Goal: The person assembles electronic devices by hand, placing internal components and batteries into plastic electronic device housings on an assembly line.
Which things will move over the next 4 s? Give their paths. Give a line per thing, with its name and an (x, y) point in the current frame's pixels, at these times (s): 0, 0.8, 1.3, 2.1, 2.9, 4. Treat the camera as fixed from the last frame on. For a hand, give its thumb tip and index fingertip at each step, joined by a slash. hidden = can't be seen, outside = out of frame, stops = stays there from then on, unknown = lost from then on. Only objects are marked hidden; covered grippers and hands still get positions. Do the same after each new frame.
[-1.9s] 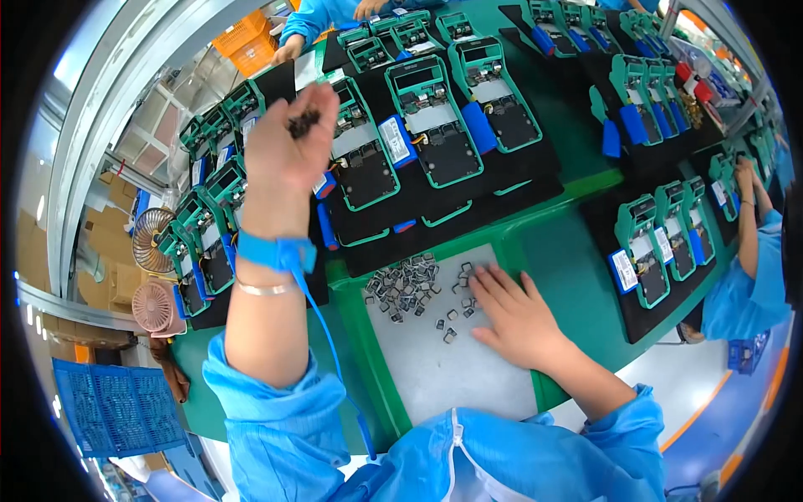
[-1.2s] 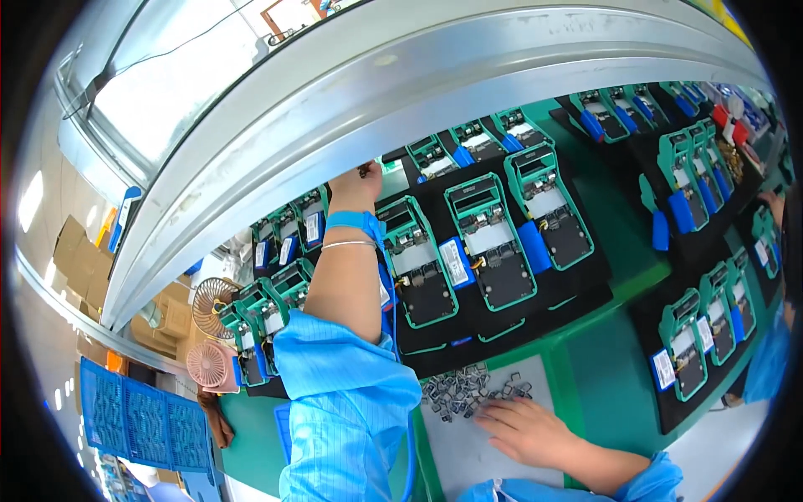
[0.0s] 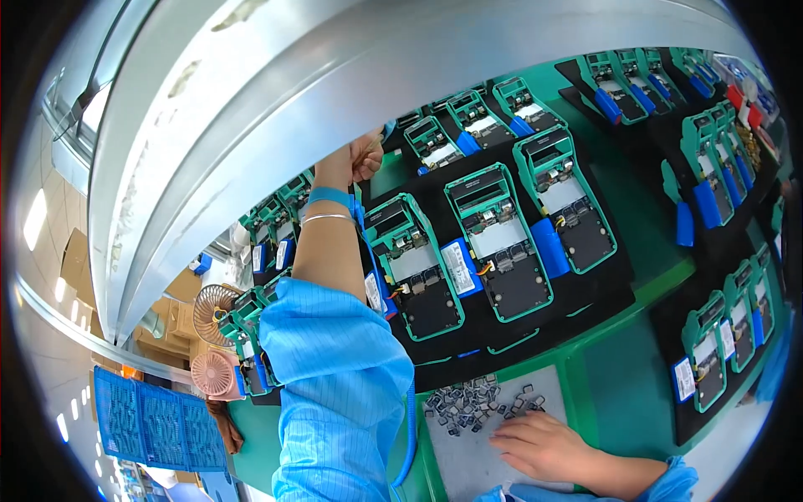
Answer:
left hand: (327, 117)/(339, 130) (289, 117)/(294, 134) (325, 227)/(321, 293) (433, 384)/(424, 358) (509, 297)/(493, 249) (509, 296)/(495, 251)
right hand: (503, 460)/(491, 443) (507, 454)/(496, 442) (548, 390)/(545, 379) (547, 385)/(547, 369) (551, 273)/(583, 221) (554, 275)/(584, 231)

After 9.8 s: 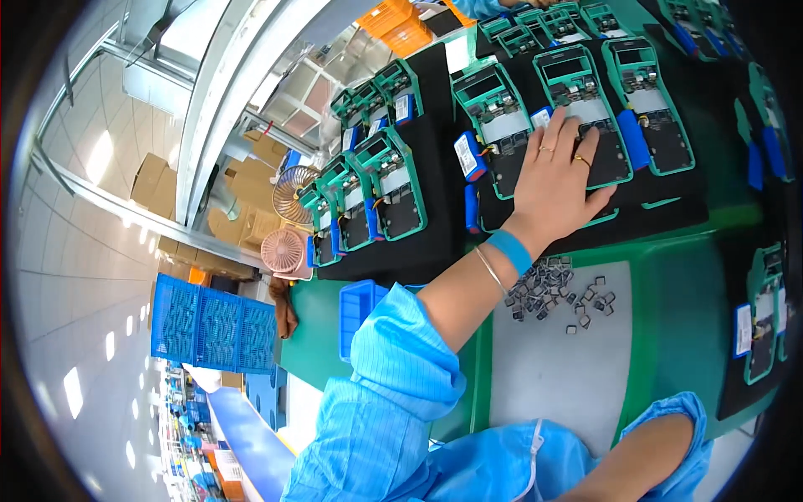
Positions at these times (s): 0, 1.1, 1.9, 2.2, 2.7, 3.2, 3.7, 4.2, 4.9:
black foam tray with three green housings: (587, 119) (587, 119) (590, 127) (603, 133) (713, 311) (737, 336) hidden hidden hidden
left hand: (606, 190)/(590, 134) (613, 205)/(608, 140) (486, 179)/(487, 175) (489, 179)/(492, 167) (589, 371)/(596, 326) (636, 393)/(645, 366) (608, 423)/(628, 381) (573, 343)/(588, 313) (505, 90)/(485, 86)
right hand: outside (778, 296)/(743, 291) (679, 105)/(681, 123) (694, 101)/(698, 106) unknown

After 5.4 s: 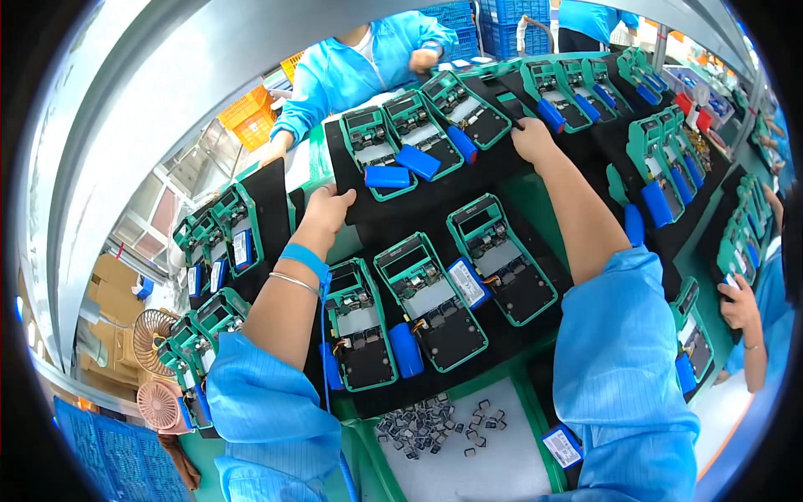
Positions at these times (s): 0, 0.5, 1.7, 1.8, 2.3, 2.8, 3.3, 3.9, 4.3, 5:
black foam tray with three green housings: (419, 142) (391, 177) (423, 253) stops
blue battery pack with white label: (386, 177) (348, 217) (377, 332) (377, 332) (389, 328) (317, 304) (334, 330) (301, 324) stops
blue battery pack: (418, 162) (393, 194) (425, 313) stops
left hand: (353, 193)/(343, 195) (305, 229)/(303, 236) (332, 330)/(307, 296) (334, 329)/(307, 295) (412, 342)/(387, 306) (321, 295)/(313, 269) (326, 312)/(311, 285) (401, 342)/(393, 311) (403, 344)/(375, 307) (412, 339)/(393, 302)
right hand: (507, 129)/(510, 127) (526, 137)/(523, 132) (600, 392)/(604, 366) (610, 380)/(611, 358) (493, 435)/(492, 430) (489, 437)/(477, 421) (497, 432)/(479, 416) (495, 449)/(500, 442) (504, 457)/(493, 453) (384, 267)/(384, 268)

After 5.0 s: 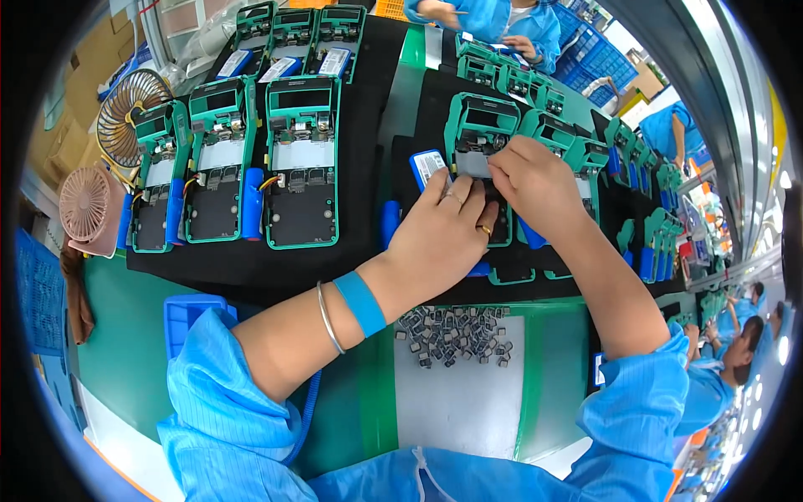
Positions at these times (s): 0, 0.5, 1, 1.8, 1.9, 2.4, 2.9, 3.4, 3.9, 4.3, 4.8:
blue battery pack: (532, 235) (532, 235) (532, 235) (532, 235) (539, 221) (522, 221) hidden hidden hidden hidden hidden
left hand: (471, 243)/(487, 202) (477, 243)/(488, 202) (475, 244)/(486, 202) (486, 225)/(521, 181) (509, 232)/(542, 194) (505, 222)/(519, 197) (505, 240)/(528, 185) (514, 240)/(529, 193) (518, 244)/(534, 198) stops
right hand: (498, 170)/(504, 171) (509, 175)/(506, 170) (504, 163)/(501, 154) (513, 355)/(513, 344) (507, 354)/(506, 343) (509, 348)/(516, 345) (517, 357)/(513, 346) (536, 330)/(536, 324) (547, 186)/(551, 184) (550, 188)/(552, 183) (558, 178)/(563, 175)

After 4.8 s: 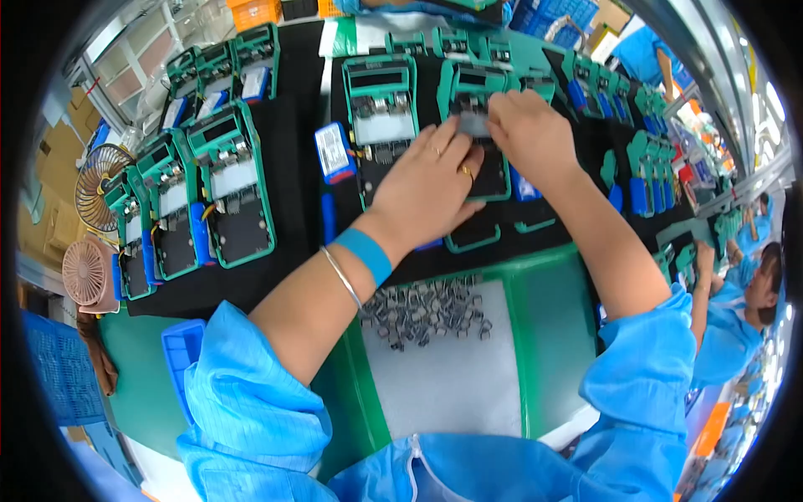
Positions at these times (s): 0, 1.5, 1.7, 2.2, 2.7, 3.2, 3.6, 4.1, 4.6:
left hand: (473, 203)/(474, 151) (445, 195)/(457, 147) (448, 196)/(459, 147) (492, 211)/(509, 156) (520, 193)/(527, 163) (512, 193)/(523, 175) (513, 193)/(523, 174) (516, 194)/(525, 178) (523, 204)/(539, 159)
right hand: (497, 124)/(500, 119) (489, 320)/(495, 321) (498, 307)/(501, 312) (505, 314)/(506, 308) (554, 243)/(553, 240) (539, 141)/(538, 132) (539, 135)/(536, 124) (546, 123)/(547, 118) (558, 177)/(559, 165)

